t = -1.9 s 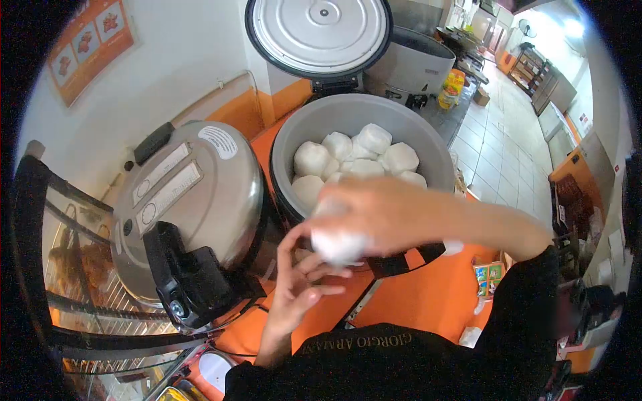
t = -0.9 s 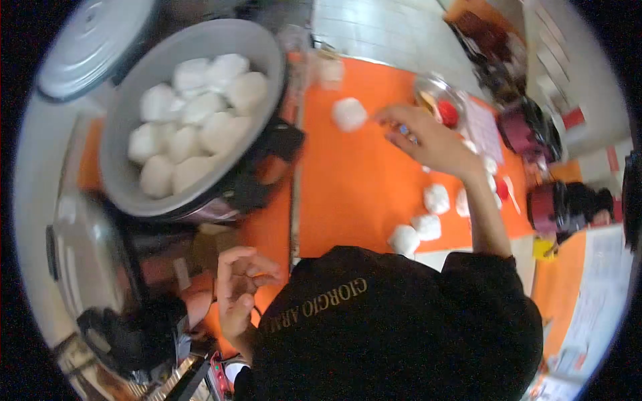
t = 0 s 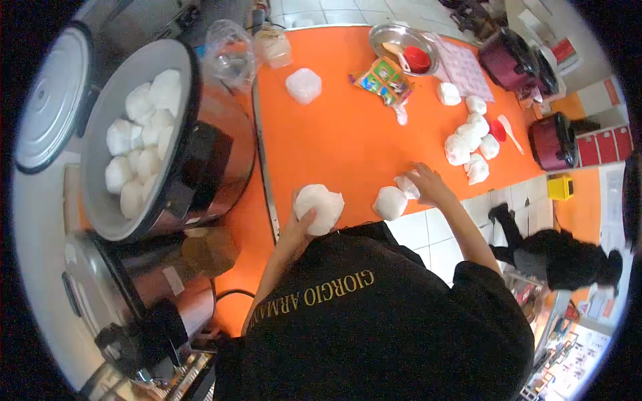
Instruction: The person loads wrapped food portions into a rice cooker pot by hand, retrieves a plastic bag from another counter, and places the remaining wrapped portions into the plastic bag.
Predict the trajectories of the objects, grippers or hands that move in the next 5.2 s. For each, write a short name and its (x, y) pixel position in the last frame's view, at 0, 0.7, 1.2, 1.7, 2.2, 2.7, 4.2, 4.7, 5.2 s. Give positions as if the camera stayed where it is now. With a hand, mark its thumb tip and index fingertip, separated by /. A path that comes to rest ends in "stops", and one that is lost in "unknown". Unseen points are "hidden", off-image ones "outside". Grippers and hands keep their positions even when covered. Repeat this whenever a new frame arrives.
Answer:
white wrapped rice portion: (319, 208) (237, 258) (141, 297) (127, 170) (132, 161) (132, 161) (132, 161) hidden hidden
white wrapped rice portion: (407, 186) (117, 145) (154, 153) (154, 153) (154, 153) (154, 153) (154, 153) hidden hidden
left hand: (308, 199)/(317, 188) (233, 266)/(240, 242) (166, 285)/(154, 259) (158, 317)/(126, 274) (184, 304)/(157, 264) (300, 222)/(291, 211) (292, 217)/(288, 206) (341, 206)/(336, 189) (457, 169)/(467, 148)
right hand: (417, 190)/(408, 171) (128, 156)/(103, 139) (128, 295)/(103, 295) (130, 169)/(117, 162) (100, 167)/(89, 163) (392, 215)/(380, 191) (334, 260)/(315, 253) (415, 279)/(409, 277) (415, 320)/(410, 319)

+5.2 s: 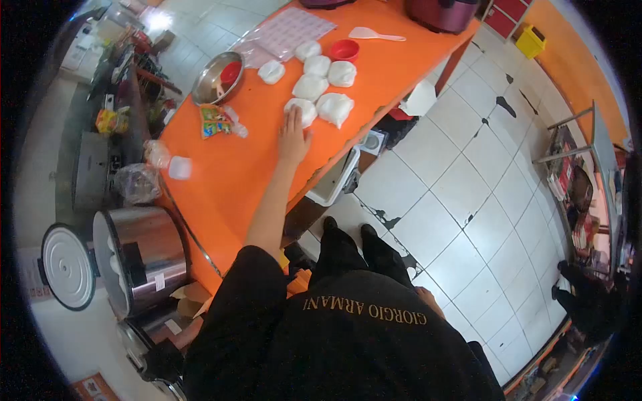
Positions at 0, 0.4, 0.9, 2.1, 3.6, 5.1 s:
left hand: (312, 128)/(300, 104) (307, 122)/(303, 97) (312, 118)/(298, 94) (353, 136)/(353, 114) (521, 361)/(521, 359) (501, 385)/(502, 380)
right hand: (414, 286)/(412, 286) (408, 293)/(409, 292) (399, 291)/(399, 292) (418, 296)/(419, 295) (444, 368)/(440, 365) outside

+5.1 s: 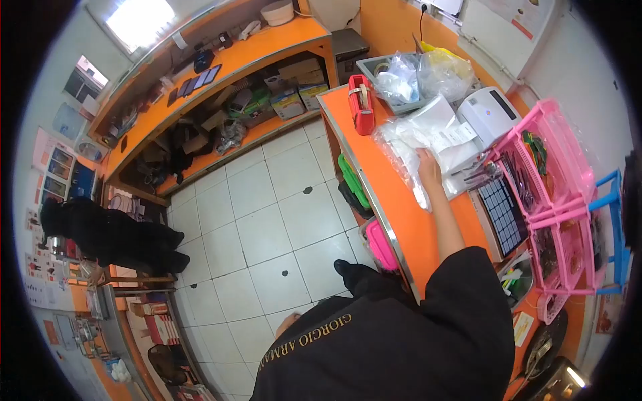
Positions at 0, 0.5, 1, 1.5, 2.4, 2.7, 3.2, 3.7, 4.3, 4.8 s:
large clear plastic bag: (421, 145) (422, 148) (424, 148) (422, 150) (296, 243) (238, 250) (194, 326) (194, 365) (162, 368) (156, 361)
left hand: (304, 316)/(301, 314) (298, 309)/(297, 310) (303, 279)/(300, 277) (300, 299)/(299, 299) (244, 246)/(259, 222) (190, 293)/(205, 256) (195, 374)/(205, 370) outside/(205, 400) (158, 371)/(160, 370) (155, 357)/(158, 359)
right hand: (422, 156)/(418, 147) (415, 167)/(419, 168) (417, 170)/(420, 157) (429, 149)/(429, 149) (270, 185)/(256, 192) (256, 189)/(242, 190) (177, 279)/(173, 281) (164, 310)/(163, 309) (157, 332)/(152, 327) (150, 363)/(154, 360)

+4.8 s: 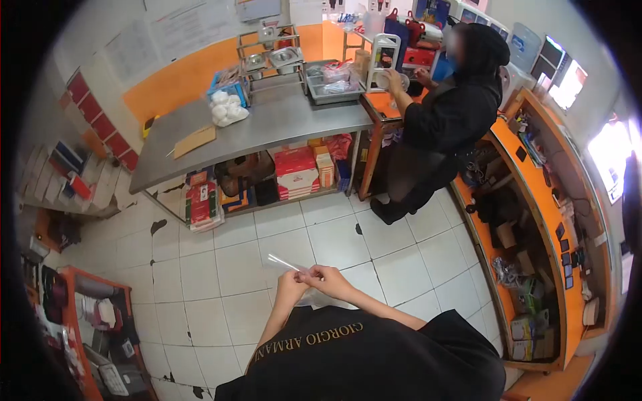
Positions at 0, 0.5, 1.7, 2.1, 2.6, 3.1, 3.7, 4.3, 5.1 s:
large clear plastic bag: (309, 286) (294, 249) (277, 307) (296, 339) (300, 218) (297, 232) (301, 217) (304, 267) (228, 164)
left hand: (312, 276)/(305, 272) (257, 250)/(252, 247) (238, 320)/(245, 309) (176, 371)/(169, 357) (261, 276)/(261, 270) (210, 262)/(214, 260) (196, 224)/(202, 220) (197, 216)/(186, 192) (198, 190)/(193, 167)
right hand: (303, 278)/(308, 276) (347, 242)/(352, 241) (338, 299)/(325, 304) (463, 288)/(463, 289) (295, 265)/(276, 236) (379, 205)/(378, 196) (383, 224)/(386, 210) (389, 282)/(378, 261) (274, 154)/(265, 124)

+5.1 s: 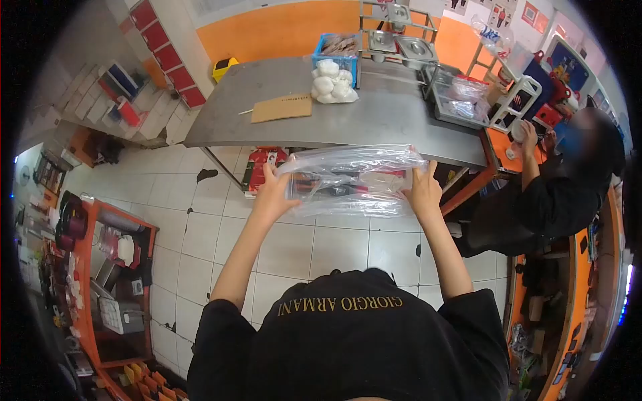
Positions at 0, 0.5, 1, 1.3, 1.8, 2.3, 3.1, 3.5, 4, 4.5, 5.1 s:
large clear plastic bag: (349, 182) (336, 132) (336, 126) (335, 125) (343, 141) (339, 101) (348, 108) (351, 95) (343, 98) (347, 93) (344, 93)
bagged bunch of white rice portions: (332, 83) (332, 83) (327, 82) (326, 80) (326, 67) (333, 111) (348, 121) (344, 112) (345, 115) (352, 121) (346, 111)
left hand: (296, 199)/(296, 167) (311, 136)/(306, 115) (309, 124)/(307, 115) (308, 126)/(307, 116) (318, 134)/(315, 121) (312, 107)/(317, 92) (316, 104)/(327, 99) (316, 101)/(326, 95) (309, 105)/(313, 91) (318, 98)/(322, 86) (307, 96)/(312, 86)
right hand: (408, 189)/(413, 150) (370, 121)/(370, 108) (333, 66)/(337, 66) (331, 58)/(333, 67) (346, 38)/(346, 45) (338, 91)/(346, 100) (376, 114)/(380, 117) (355, 94)/(361, 89) (353, 82)/(353, 89) (324, 114)/(327, 114) (378, 82)/(379, 85)

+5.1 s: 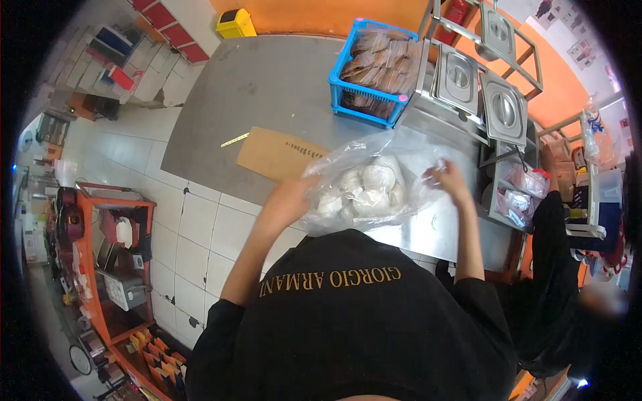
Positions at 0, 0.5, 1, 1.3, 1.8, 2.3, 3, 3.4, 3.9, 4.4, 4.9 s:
white wrapped rice portion: hidden hidden hidden hidden hidden (84, 279) (84, 279) (84, 279) (84, 279) (80, 278) (48, 252)
large clear plastic bag: (369, 185) (362, 183) (107, 320) (105, 338) (94, 318) (74, 296) (57, 293) (57, 273) (62, 259) (53, 268) (53, 268)
bagged bunch of white rice portions: (366, 190) (366, 198) (166, 288) (118, 329) (97, 312) (75, 290) (56, 294) (55, 278) (66, 263) stops
left hand: (306, 194)/(318, 168) (298, 149)/(295, 138) (103, 345)/(103, 334) (117, 360)/(111, 355) (108, 355)/(106, 355) (89, 333)/(89, 333) (55, 312)/(56, 312) (47, 283)/(48, 280) (75, 279)/(72, 279) (80, 278)/(78, 278) (55, 264)/(53, 265)
right hand: (429, 167)/(429, 163) (447, 132)/(439, 142) (368, 332)/(364, 315) (78, 280)/(94, 288) (69, 260)/(75, 267) (56, 269)/(63, 271) (44, 263)/(48, 266) (41, 248)/(43, 251) (50, 242)/(51, 239) (53, 265)/(53, 265) (50, 255)/(48, 246)

